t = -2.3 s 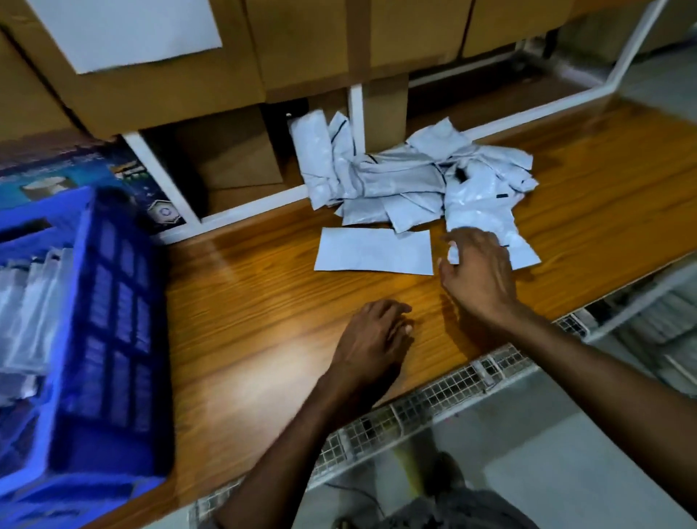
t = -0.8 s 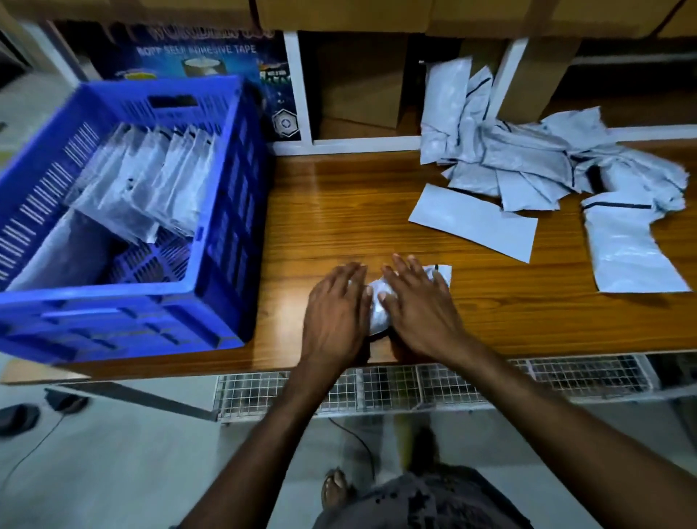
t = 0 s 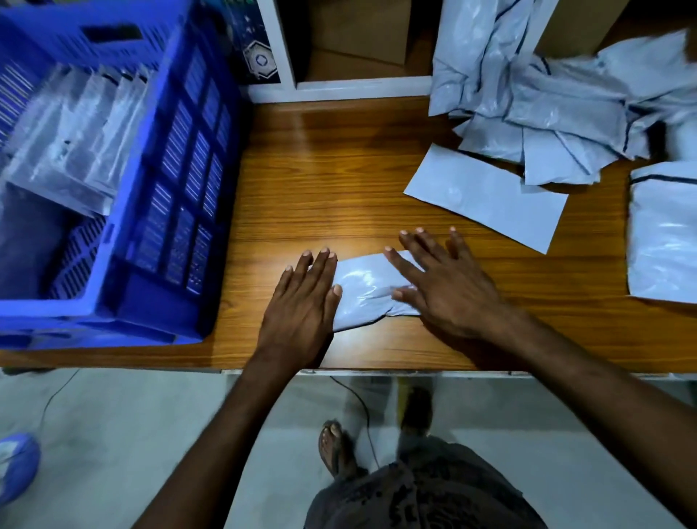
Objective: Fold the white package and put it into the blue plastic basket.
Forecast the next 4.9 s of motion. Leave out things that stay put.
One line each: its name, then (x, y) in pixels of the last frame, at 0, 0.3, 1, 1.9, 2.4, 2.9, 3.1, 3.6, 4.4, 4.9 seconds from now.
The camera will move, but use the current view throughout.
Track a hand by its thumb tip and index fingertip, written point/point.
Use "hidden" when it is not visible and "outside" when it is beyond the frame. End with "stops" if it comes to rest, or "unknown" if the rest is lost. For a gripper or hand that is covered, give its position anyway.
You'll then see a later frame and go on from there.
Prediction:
white plastic package with black stripe: (368, 289) (361, 287) (349, 307) (357, 335) (365, 290) (374, 286) (374, 285) (379, 286) (382, 310) (308, 382)
left hand: (331, 289)/(326, 255) (341, 304)/(334, 272) (326, 316)/(325, 272) (288, 370)/(313, 337) (312, 284)/(305, 248) (348, 303)/(336, 259) (346, 302)/(320, 251) (348, 293)/(348, 255) (274, 345)/(279, 322) (102, 421)/(107, 404)
right hand: (397, 284)/(392, 242) (359, 304)/(361, 270) (367, 295)/(370, 256) (417, 376)/(380, 334) (402, 285)/(407, 238) (362, 304)/(381, 257) (391, 296)/(418, 254) (358, 298)/(372, 260) (346, 375)/(366, 297) (334, 460)/(297, 387)

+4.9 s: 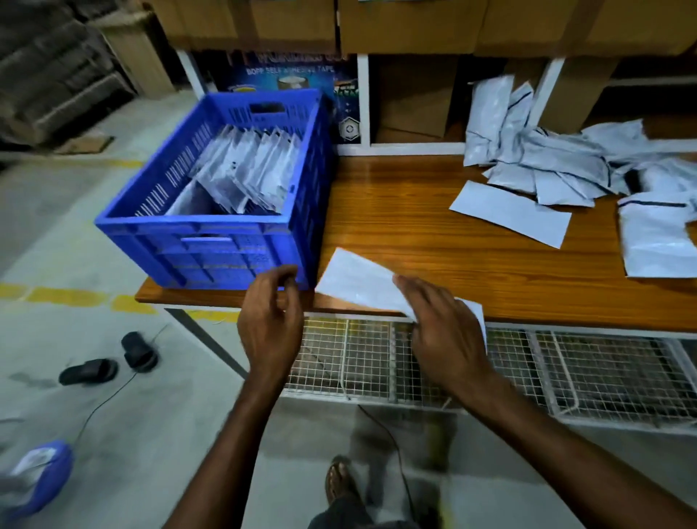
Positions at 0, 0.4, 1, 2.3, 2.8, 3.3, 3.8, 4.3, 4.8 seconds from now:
white plastic package with black stripe: (397, 294) (204, 122) (215, 213) (184, 222) (194, 212) stops
white plastic package with black stripe: (511, 214) (511, 214) (511, 214) (511, 214) (511, 214) (511, 214) (489, 224) (444, 257) (422, 289)
left hand: (286, 281)/(292, 270) (134, 191)/(140, 183) (142, 177)/(149, 171) (138, 173)/(144, 167) (220, 183)/(225, 176) (411, 228)/(414, 224) (450, 248)/(429, 229) (368, 244)/(361, 234) (412, 264)/(407, 247)
right hand: (424, 323)/(400, 278) (240, 160)/(227, 123) (183, 197)/(203, 215) (206, 239)/(195, 180) (271, 198)/(271, 180) (440, 257)/(436, 237) (491, 214)/(499, 195) (449, 237)/(445, 227) (424, 266)/(427, 244)

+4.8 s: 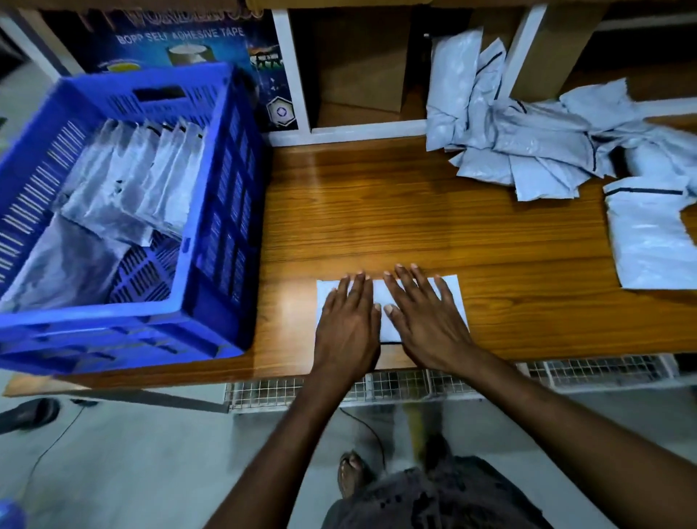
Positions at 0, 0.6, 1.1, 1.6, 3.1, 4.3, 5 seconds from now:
white plastic package with black stripe: (390, 309) (385, 311) (388, 288) (408, 318) (414, 343) (130, 251) (71, 276)
left hand: (374, 305)/(366, 278) (372, 302)/(361, 270) (363, 288)/(355, 271) (377, 359)/(380, 337) (309, 349)/(313, 333) outside outside
right hand: (389, 305)/(390, 272) (396, 299)/(401, 262) (422, 271)/(409, 253) (455, 364)/(434, 335) (414, 388)/(387, 336) (74, 273)/(104, 268) (85, 317)/(42, 236)

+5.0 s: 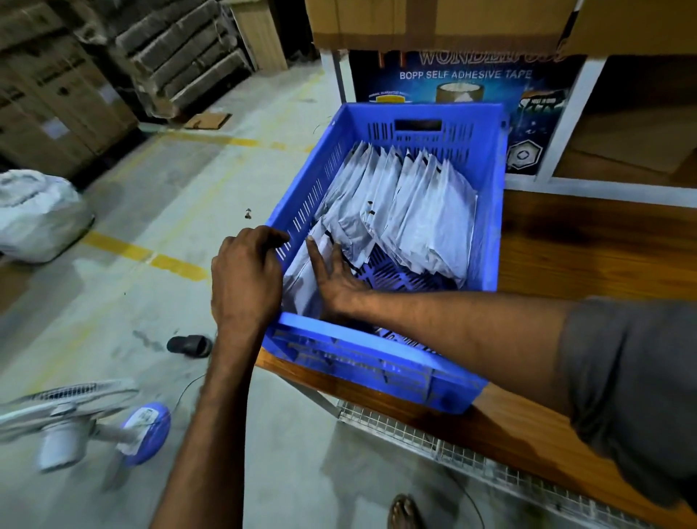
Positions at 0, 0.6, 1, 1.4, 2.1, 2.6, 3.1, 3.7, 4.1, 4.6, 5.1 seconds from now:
white plastic package with black stripe: (309, 275) (331, 270) stops
left hand: (262, 253)/(282, 235) (311, 262)/(328, 253) (587, 352)/(602, 342) outside outside (590, 391)/(583, 364) outside (693, 398)/(669, 354) outside/(669, 353) (684, 439)/(674, 390) (660, 405)/(648, 377)
right hand: (317, 318)/(309, 240) (400, 283)/(395, 262) (613, 370)/(611, 329) outside outside outside outside outside outside outside outside

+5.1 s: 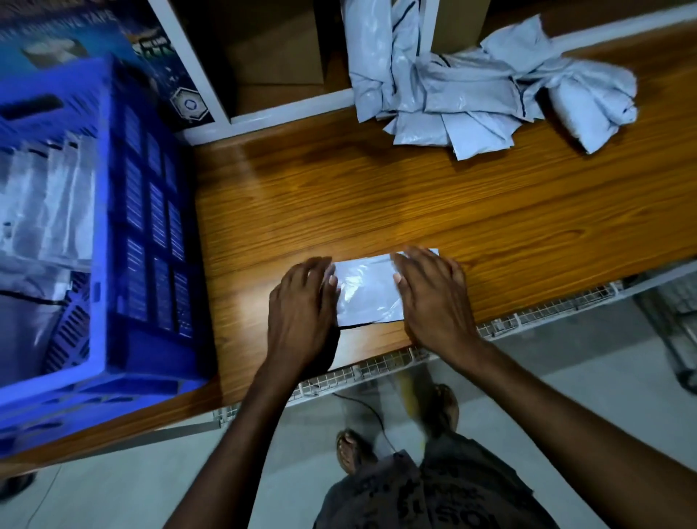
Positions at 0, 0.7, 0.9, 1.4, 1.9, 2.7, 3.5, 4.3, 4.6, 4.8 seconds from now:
white plastic package with black stripe: (368, 290) (361, 290) (368, 297) (361, 277) (367, 269) (367, 274) (366, 279) (366, 275) (366, 279) (364, 281)
left hand: (331, 279)/(328, 260) (325, 258)/(320, 262) (317, 261)/(318, 258) (302, 253)/(301, 230) (290, 239)/(293, 255) (287, 263)/(282, 268) (321, 293)/(302, 263) (349, 287)/(337, 254) (354, 296)/(338, 263) (352, 290)/(331, 256)
right hand: (400, 276)/(396, 257) (373, 251)/(376, 251) (379, 249)/(391, 259) (408, 237)/(405, 237) (423, 224)/(418, 230) (433, 229)/(430, 236) (404, 277)/(415, 237) (369, 277)/(365, 241) (376, 284)/(371, 244) (371, 282)/(367, 240)

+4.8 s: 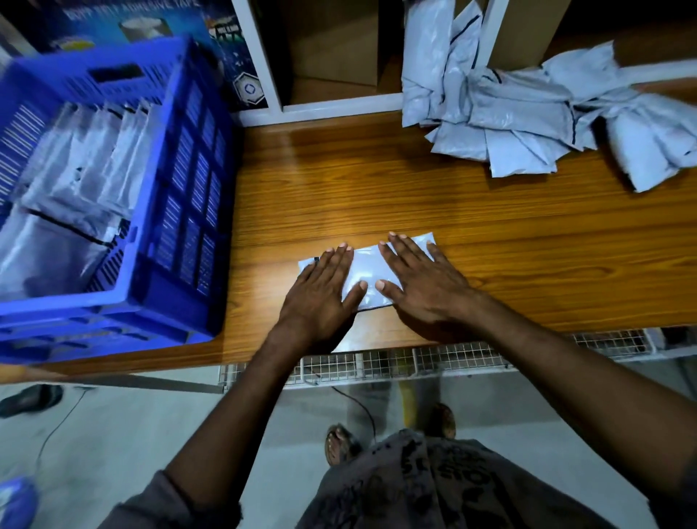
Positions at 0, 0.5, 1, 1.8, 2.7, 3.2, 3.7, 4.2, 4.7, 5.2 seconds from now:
white plastic package with black stripe: (369, 275) (371, 276) (375, 276) (373, 276) (370, 246) (383, 266) (386, 269) (386, 265) (381, 266) (378, 274)
left hand: (359, 283)/(347, 248) (361, 295)/(352, 259) (370, 322)/(372, 300) (324, 286)/(320, 281) (353, 232)/(344, 232) (361, 295)/(359, 278) (360, 297)/(359, 293) (359, 306)/(358, 297) (372, 281)/(364, 246) (361, 299)/(331, 253)
right hand: (379, 279)/(385, 240) (392, 290)/(399, 247) (387, 322)/(379, 304) (418, 279)/(421, 282) (383, 226)/(386, 216) (395, 289)/(389, 276) (399, 294)/(399, 298) (428, 304)/(413, 286) (393, 275)/(407, 237) (386, 296)/(388, 253)

